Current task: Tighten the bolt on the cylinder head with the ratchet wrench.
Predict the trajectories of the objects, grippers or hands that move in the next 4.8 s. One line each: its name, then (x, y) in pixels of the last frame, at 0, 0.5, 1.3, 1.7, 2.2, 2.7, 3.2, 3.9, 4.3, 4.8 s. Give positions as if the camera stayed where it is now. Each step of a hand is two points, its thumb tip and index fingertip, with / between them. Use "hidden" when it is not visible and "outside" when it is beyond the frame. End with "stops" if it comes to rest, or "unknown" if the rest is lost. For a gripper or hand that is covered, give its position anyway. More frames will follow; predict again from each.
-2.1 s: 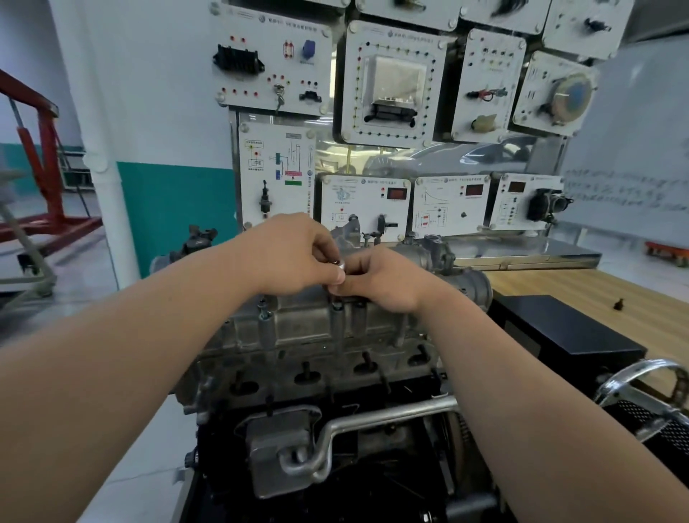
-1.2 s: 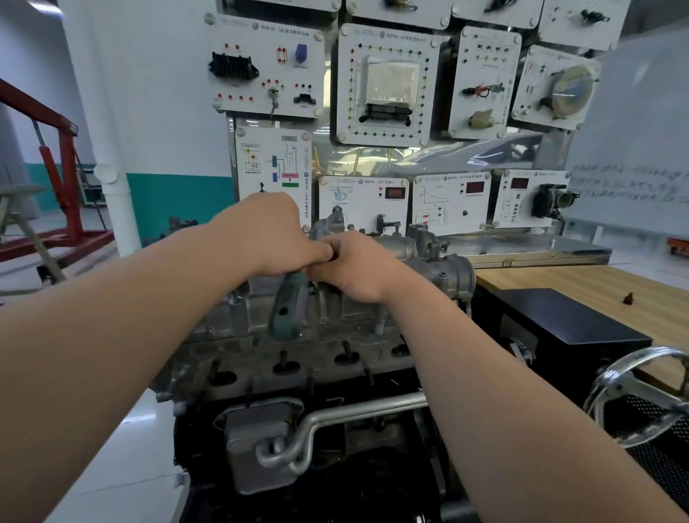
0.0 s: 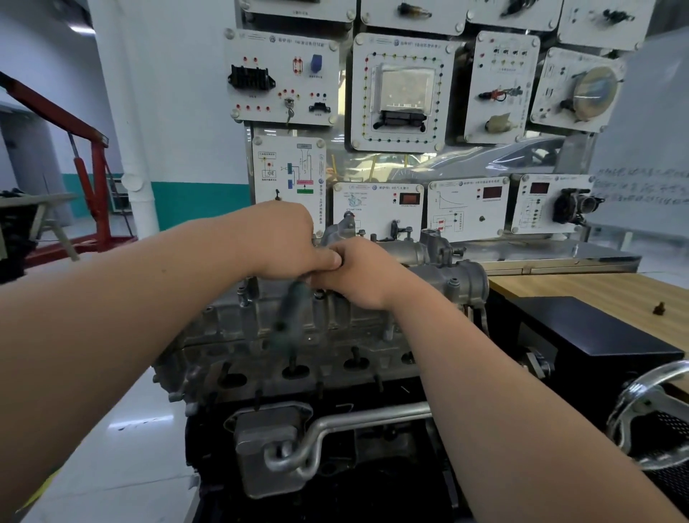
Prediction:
ratchet wrench with green-black handle: (295, 297) (316, 259) (311, 250) (310, 254) (314, 256) (324, 253) (324, 256) (318, 257) stops
left hand: (339, 254)/(300, 261) (320, 265)/(314, 262) (326, 256)/(294, 262) (316, 257)/(332, 251) (315, 261)/(331, 261) (332, 255)/(332, 258) (328, 258)/(321, 261) (331, 258)/(307, 264) (320, 262)/(324, 256) (326, 255)/(308, 270)

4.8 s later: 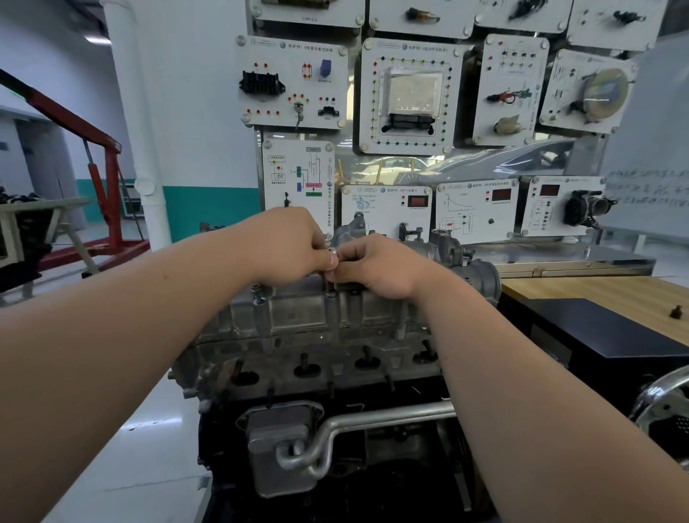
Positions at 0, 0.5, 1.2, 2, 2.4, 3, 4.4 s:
ratchet wrench with green-black handle: (331, 253) (279, 291) (332, 253) (254, 240) (255, 243) (259, 244) (167, 265)
left hand: (338, 253)/(321, 269) (346, 251)/(314, 261) (339, 256)/(317, 270) (264, 238)/(252, 247) (261, 241)/(262, 249) (265, 247)/(254, 256) (265, 250)/(254, 253)
right hand: (320, 273)/(327, 283) (323, 277)/(327, 281) (320, 278)/(331, 284) (245, 262)/(264, 278) (243, 267)/(247, 276) (245, 270)/(249, 273) (243, 268)/(258, 278)

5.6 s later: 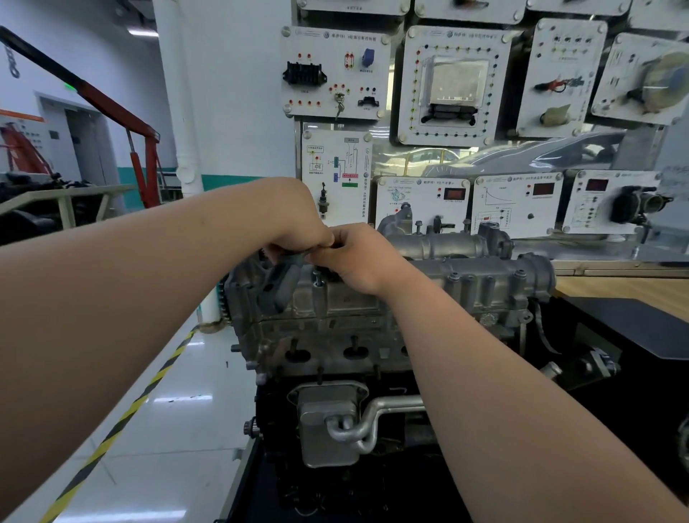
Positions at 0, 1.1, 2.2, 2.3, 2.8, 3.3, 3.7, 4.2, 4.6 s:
ratchet wrench with green-black handle: (284, 276) (322, 233) (319, 238) (319, 235) (319, 236) (235, 248) (246, 250) (252, 266) (243, 268)
left hand: (333, 234)/(294, 242) (329, 239)/(314, 235) (323, 236)/(318, 236) (325, 235)/(316, 237) (325, 234)/(319, 234) (320, 241)/(296, 242) (321, 238)/(303, 239) (325, 236)/(295, 245) (323, 234)/(294, 245)
right hand: (304, 254)/(316, 265) (308, 254)/(318, 266) (307, 253)/(329, 266) (308, 253)/(325, 269) (308, 253)/(318, 267) (305, 250)/(332, 264) (306, 254)/(327, 266) (307, 254)/(328, 267) (311, 249)/(323, 270)

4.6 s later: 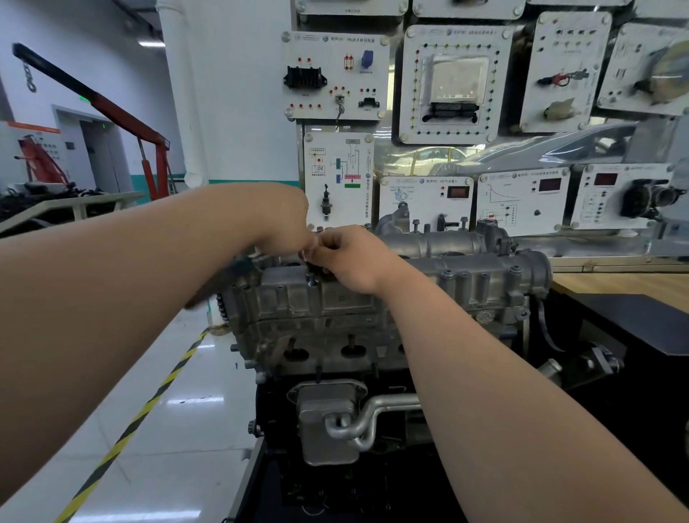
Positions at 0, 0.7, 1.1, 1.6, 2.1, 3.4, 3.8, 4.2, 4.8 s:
ratchet wrench with green-black handle: (239, 269) (283, 278) (310, 239) (311, 236) (247, 271) (310, 282) (342, 280) (323, 240) (359, 263)
left hand: (316, 234)/(288, 246) (325, 231)/(289, 248) (300, 240)/(315, 237) (316, 245)/(304, 241) (322, 243)/(294, 248) (327, 231)/(290, 250) (294, 222)/(295, 237) (318, 252)/(316, 257) (316, 257)/(315, 261)
right hand: (305, 249)/(317, 270) (308, 253)/(316, 267) (303, 252)/(311, 269) (302, 251)/(321, 269) (304, 254)/(313, 265) (313, 258)/(312, 261) (285, 249)/(333, 268) (342, 243)/(348, 248) (288, 248)/(328, 248)

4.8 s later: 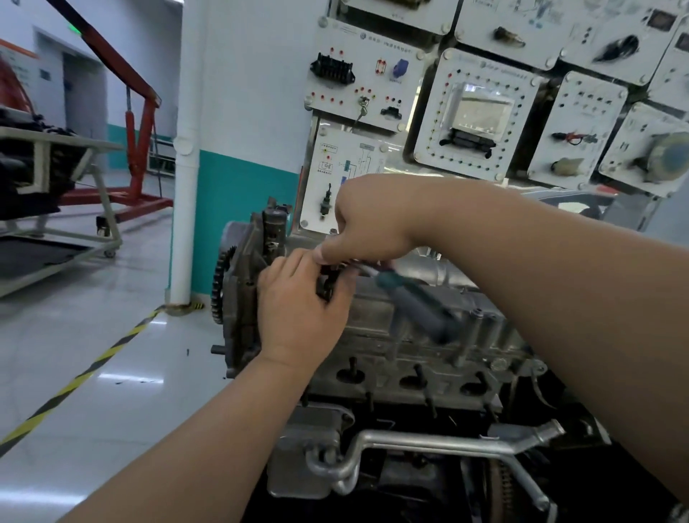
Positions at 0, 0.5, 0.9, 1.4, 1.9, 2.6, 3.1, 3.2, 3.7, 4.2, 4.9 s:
ratchet wrench with green-black handle: (390, 284) (418, 248) (416, 251) (368, 292) (289, 284) (382, 285) (398, 281) (320, 288) (410, 270) (332, 246) (414, 258)
left hand: (342, 266)/(333, 269) (341, 256)/(332, 280) (340, 265)/(333, 280) (330, 258)/(326, 255) (320, 258)/(319, 262) (337, 264)/(334, 274) (330, 264)/(330, 278) (332, 264)/(326, 278) (343, 256)/(328, 271) (344, 251)/(330, 274) (336, 249)/(330, 273)
right hand: (313, 249)/(360, 259) (327, 252)/(333, 241) (331, 256)/(320, 227) (308, 249)/(337, 253) (297, 239)/(332, 249) (322, 262)/(365, 264) (321, 253)/(364, 258) (310, 244)/(353, 261) (327, 253)/(365, 255) (335, 255)/(340, 238) (327, 256)/(363, 252)

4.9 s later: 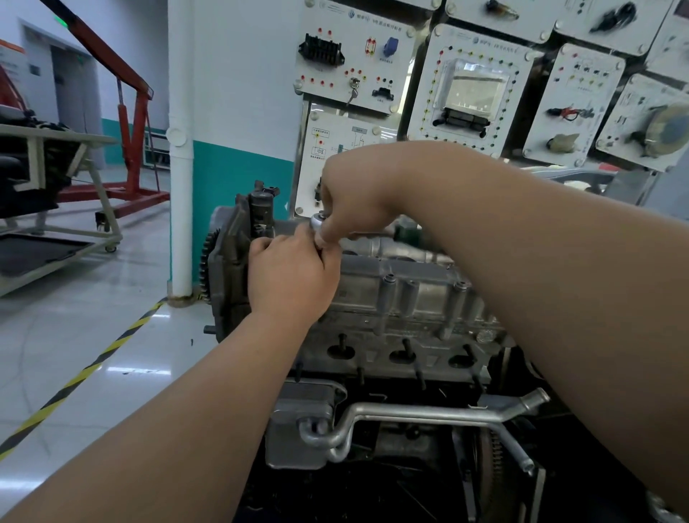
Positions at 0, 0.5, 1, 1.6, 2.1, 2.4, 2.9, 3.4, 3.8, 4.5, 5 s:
ratchet wrench with green-black handle: (396, 233) (317, 221) (389, 235) (388, 232) (353, 267) (388, 245) (312, 224) (313, 226) (341, 272) (375, 258) (372, 255)
left hand: (319, 227)/(316, 252) (320, 219)/(323, 260) (318, 228)/(316, 260) (311, 227)/(315, 257) (309, 243)/(318, 266) (314, 238)/(318, 262) (311, 228)/(318, 258) (315, 225)/(321, 262) (314, 249)/(318, 277) (310, 240)/(314, 267) (315, 243)/(314, 271)
right hand: (310, 234)/(345, 229) (323, 231)/(330, 219) (320, 225)/(329, 215) (312, 224)/(331, 215) (297, 228)/(329, 228) (307, 222)/(341, 228) (310, 225)/(337, 221) (317, 223)/(333, 215) (297, 228)/(332, 231) (307, 225)/(338, 227) (306, 221)/(339, 221)

